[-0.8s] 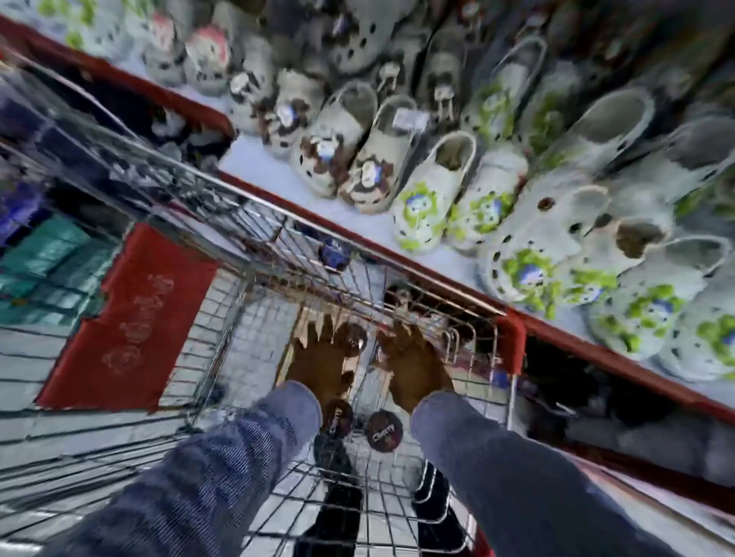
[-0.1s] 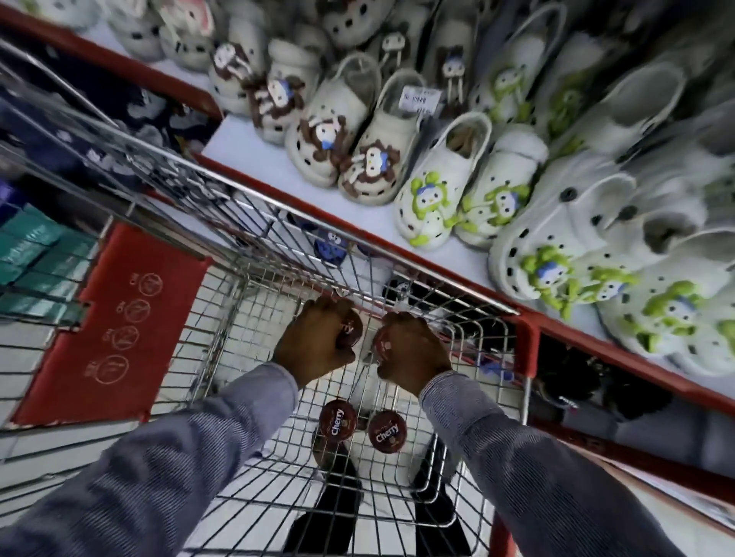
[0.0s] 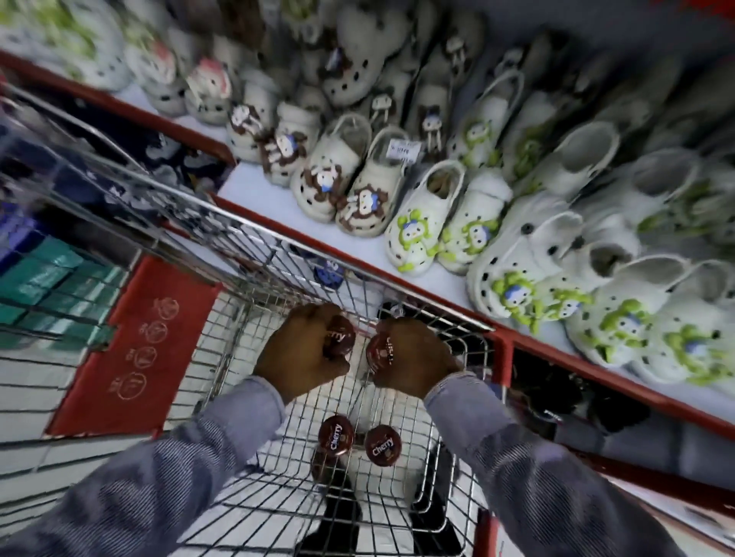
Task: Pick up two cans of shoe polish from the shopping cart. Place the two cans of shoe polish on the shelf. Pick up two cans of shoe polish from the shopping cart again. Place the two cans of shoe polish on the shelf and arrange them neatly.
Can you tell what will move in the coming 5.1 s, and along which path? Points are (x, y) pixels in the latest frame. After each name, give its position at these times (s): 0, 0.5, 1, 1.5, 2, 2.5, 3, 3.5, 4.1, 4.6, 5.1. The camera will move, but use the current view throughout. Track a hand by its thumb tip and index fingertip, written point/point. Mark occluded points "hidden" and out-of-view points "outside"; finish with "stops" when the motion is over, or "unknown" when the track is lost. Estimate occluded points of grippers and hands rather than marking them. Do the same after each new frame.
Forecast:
round dark red Cherry shoe polish tin: (336, 338) outside outside outside outside stops
round dark red Cherry shoe polish tin: (381, 351) outside outside outside outside stops
round dark red Cherry shoe polish tin: (335, 435) hidden hidden hidden hidden hidden hidden (340, 378) outside outside outside
round dark red Cherry shoe polish tin: (382, 444) (382, 444) (382, 444) (382, 444) (382, 444) (382, 444) (380, 420) (377, 393) outside outside outside
left hand: (347, 363)/(345, 318) (730, 87)/outside outside outside outside (362, 441)/(365, 360) (336, 451)/(349, 416) (340, 406)/(345, 372) outside outside outside
right hand: (375, 381)/(378, 333) outside outside outside outside (382, 452)/(391, 375) (388, 466)/(383, 455) (364, 428)/(369, 399) outside outside outside

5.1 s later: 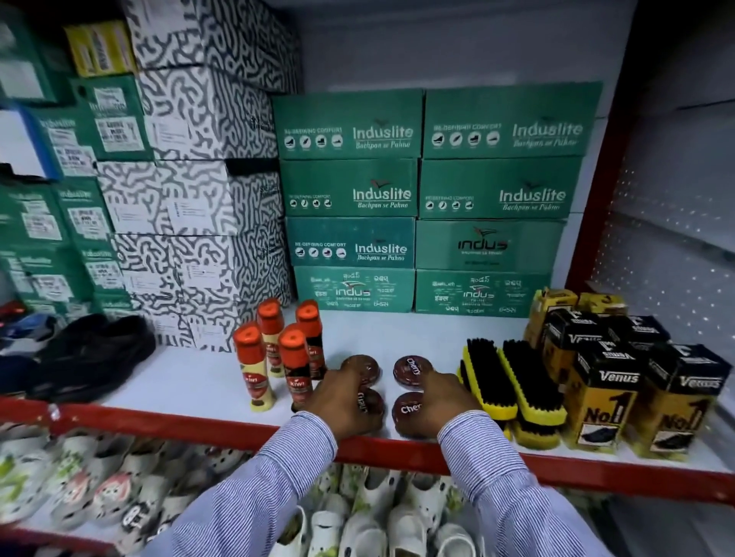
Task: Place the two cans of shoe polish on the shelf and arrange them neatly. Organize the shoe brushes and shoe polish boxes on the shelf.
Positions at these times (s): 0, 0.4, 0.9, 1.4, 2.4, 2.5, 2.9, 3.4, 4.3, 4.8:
round dark red Cherry shoe polish tin: (361, 369) (364, 369) (374, 369) stops
left hand: (380, 412)/(375, 369) (365, 375)/(376, 365) (380, 368)/(386, 364) (382, 368)/(389, 363) (387, 413)/(383, 396) (390, 410)/(383, 395) (390, 408)/(381, 396) (391, 408)/(380, 394) (471, 411)/(471, 346) (505, 408)/(509, 372)
right hand: (398, 417)/(414, 380) (411, 386)/(402, 387) (412, 382)/(400, 380) (412, 382)/(400, 378) (402, 418)/(397, 414) (402, 417)/(396, 412) (405, 415)/(397, 411) (403, 413)/(397, 409) (514, 404)/(520, 351) (540, 421)/(530, 371)

